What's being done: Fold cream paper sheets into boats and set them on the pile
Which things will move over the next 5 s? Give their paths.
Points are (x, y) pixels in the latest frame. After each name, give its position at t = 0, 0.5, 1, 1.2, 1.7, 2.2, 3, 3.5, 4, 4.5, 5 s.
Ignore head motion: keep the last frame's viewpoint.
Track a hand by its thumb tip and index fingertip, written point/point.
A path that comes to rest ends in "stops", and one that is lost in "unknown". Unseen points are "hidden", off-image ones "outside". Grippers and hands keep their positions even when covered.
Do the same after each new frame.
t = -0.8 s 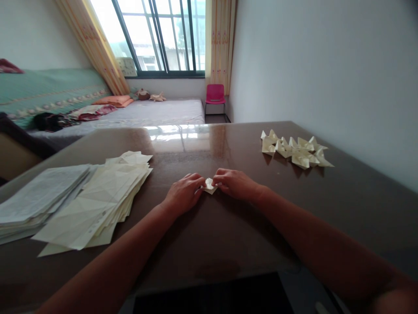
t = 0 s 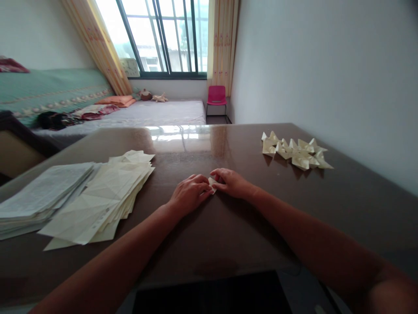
cream paper boat: (212, 185) (209, 185) (210, 189) (210, 185) (212, 185) (211, 190) (212, 171) (204, 174) (206, 170) (211, 177) (209, 178)
left hand: (212, 193)/(212, 194) (210, 190)/(203, 193) (212, 193)/(210, 196) (213, 194)/(210, 193) (210, 185)/(207, 182) (210, 189)/(207, 186) (202, 181)/(195, 180) (208, 185)/(204, 179) (204, 174)/(195, 180) (208, 184)/(204, 180) (208, 180)/(200, 183)
right hand: (214, 186)/(211, 177) (209, 187)/(212, 187) (208, 186)/(212, 187) (208, 182)/(212, 184) (211, 183)/(209, 181) (211, 187)/(211, 186) (222, 163)/(223, 164) (216, 169)/(218, 168) (219, 164)/(221, 165) (213, 184)/(211, 179) (214, 180)/(214, 182)

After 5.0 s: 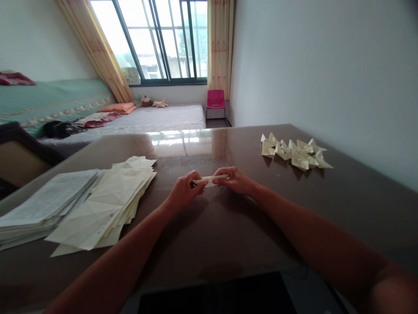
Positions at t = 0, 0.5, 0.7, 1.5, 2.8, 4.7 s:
cream paper boat: (210, 181) (210, 180) (216, 180) (213, 169) (286, 135) hidden
creased cream paper sheet: (99, 204) (99, 204) (99, 204) (99, 204) (99, 204) (96, 214)
left hand: (209, 182)/(202, 186) (208, 184)/(204, 185) (203, 188)/(205, 189) (203, 182)/(203, 167) (202, 182)/(204, 183) (138, 188)/(128, 185)
right hand: (215, 182)/(215, 184) (216, 182)/(217, 183) (224, 186)/(219, 176) (226, 171)/(224, 170) (283, 130)/(282, 133) (228, 190)/(220, 183)

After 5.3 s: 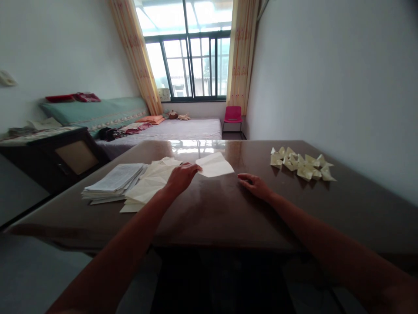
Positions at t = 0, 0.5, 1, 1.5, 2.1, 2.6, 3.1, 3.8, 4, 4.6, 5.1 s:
creased cream paper sheet: (214, 165) (228, 177) (227, 177) (228, 176) (225, 173) (226, 175) (226, 174) (225, 172) (230, 176) (230, 179) (228, 178)
left hand: (197, 171)/(199, 171) (218, 188)/(218, 182) (217, 178)/(220, 175) (222, 181)/(226, 177) (227, 191)/(233, 184) (220, 186)/(222, 186) (224, 186)/(223, 183) (223, 182)/(223, 180) (223, 181)/(225, 180) (215, 189)/(226, 191) (216, 188)/(223, 189)
right hand: (240, 183)/(237, 175) (239, 183)/(240, 186) (237, 178)/(235, 172) (236, 177)/(235, 176) (234, 186)/(229, 183) (240, 186)/(241, 189) (238, 182)/(235, 181) (236, 178)/(235, 180) (235, 184)/(229, 178) (236, 179)/(236, 183) (235, 177)/(239, 179)

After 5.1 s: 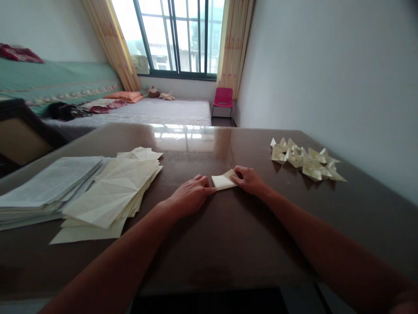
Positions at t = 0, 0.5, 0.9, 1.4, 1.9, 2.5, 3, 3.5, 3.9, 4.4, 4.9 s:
creased cream paper sheet: (224, 181) (225, 180) (225, 180) (227, 179) (225, 179) (225, 180) (226, 179) (225, 179) (225, 171) (228, 178) (228, 182)
left hand: (209, 194)/(218, 194) (231, 211)/(231, 188) (230, 210)/(229, 188) (230, 208)/(229, 189) (229, 208)/(228, 189) (222, 198)/(221, 196) (220, 193)/(216, 187) (215, 188)/(218, 166) (217, 178)/(214, 159) (216, 184)/(220, 174) (222, 192)/(224, 191)
right hand: (232, 177)/(237, 180) (231, 178)/(236, 180) (232, 177)/(236, 179) (236, 171)/(232, 164) (231, 205)/(229, 185) (227, 205)/(226, 186) (234, 183)/(236, 173) (233, 179)/(231, 162) (233, 171)/(230, 161) (232, 173)/(233, 161) (232, 193)/(228, 176)

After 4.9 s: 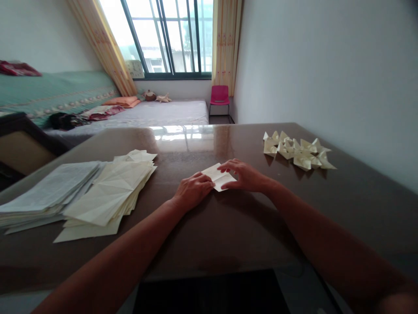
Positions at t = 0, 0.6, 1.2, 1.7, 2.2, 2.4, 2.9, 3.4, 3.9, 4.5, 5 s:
left hand: (213, 187)/(216, 186) (202, 187)/(212, 187) (204, 190)/(213, 186) (205, 192)/(215, 187) (207, 192)/(212, 188) (209, 194)/(217, 185) (210, 194)/(218, 187) (209, 191)/(217, 186) (203, 184)/(209, 180) (215, 198)/(219, 200) (215, 186)/(209, 191)
right hand: (222, 187)/(218, 171) (221, 182)/(228, 188) (223, 183)/(222, 178) (222, 181)/(224, 182) (223, 182)/(224, 182) (223, 182)/(223, 182) (225, 193)/(222, 192) (227, 182)/(225, 182) (230, 174)/(229, 176) (226, 187)/(221, 187) (226, 186)/(222, 189)

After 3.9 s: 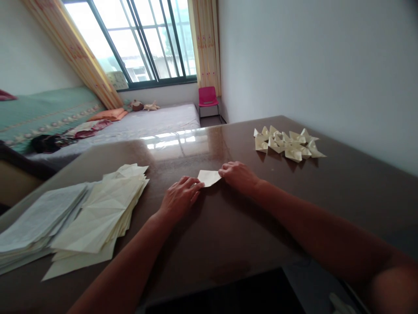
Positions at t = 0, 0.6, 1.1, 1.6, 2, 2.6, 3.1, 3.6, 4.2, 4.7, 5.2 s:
creased cream paper sheet: (209, 178) (212, 188) (214, 186) (213, 186) (213, 187) (213, 184) (213, 185) (215, 186) (213, 189) (219, 189) (220, 193)
left hand: (198, 192)/(204, 186) (212, 205)/(216, 205) (211, 191)/(206, 197) (210, 191)/(206, 195) (210, 192)/(208, 186) (213, 200)/(218, 193) (215, 211)/(216, 191) (211, 202)/(218, 192) (219, 205)/(216, 195) (215, 204)/(215, 200) (215, 202)/(216, 199)
right hand: (224, 177)/(223, 179) (222, 191)/(217, 191) (222, 190)/(219, 193) (223, 199)/(219, 193) (222, 199)/(215, 194) (223, 198)/(218, 198) (229, 204)/(226, 204) (227, 191)/(225, 195) (221, 189)/(220, 182) (223, 181)/(220, 179) (217, 177)/(215, 179)

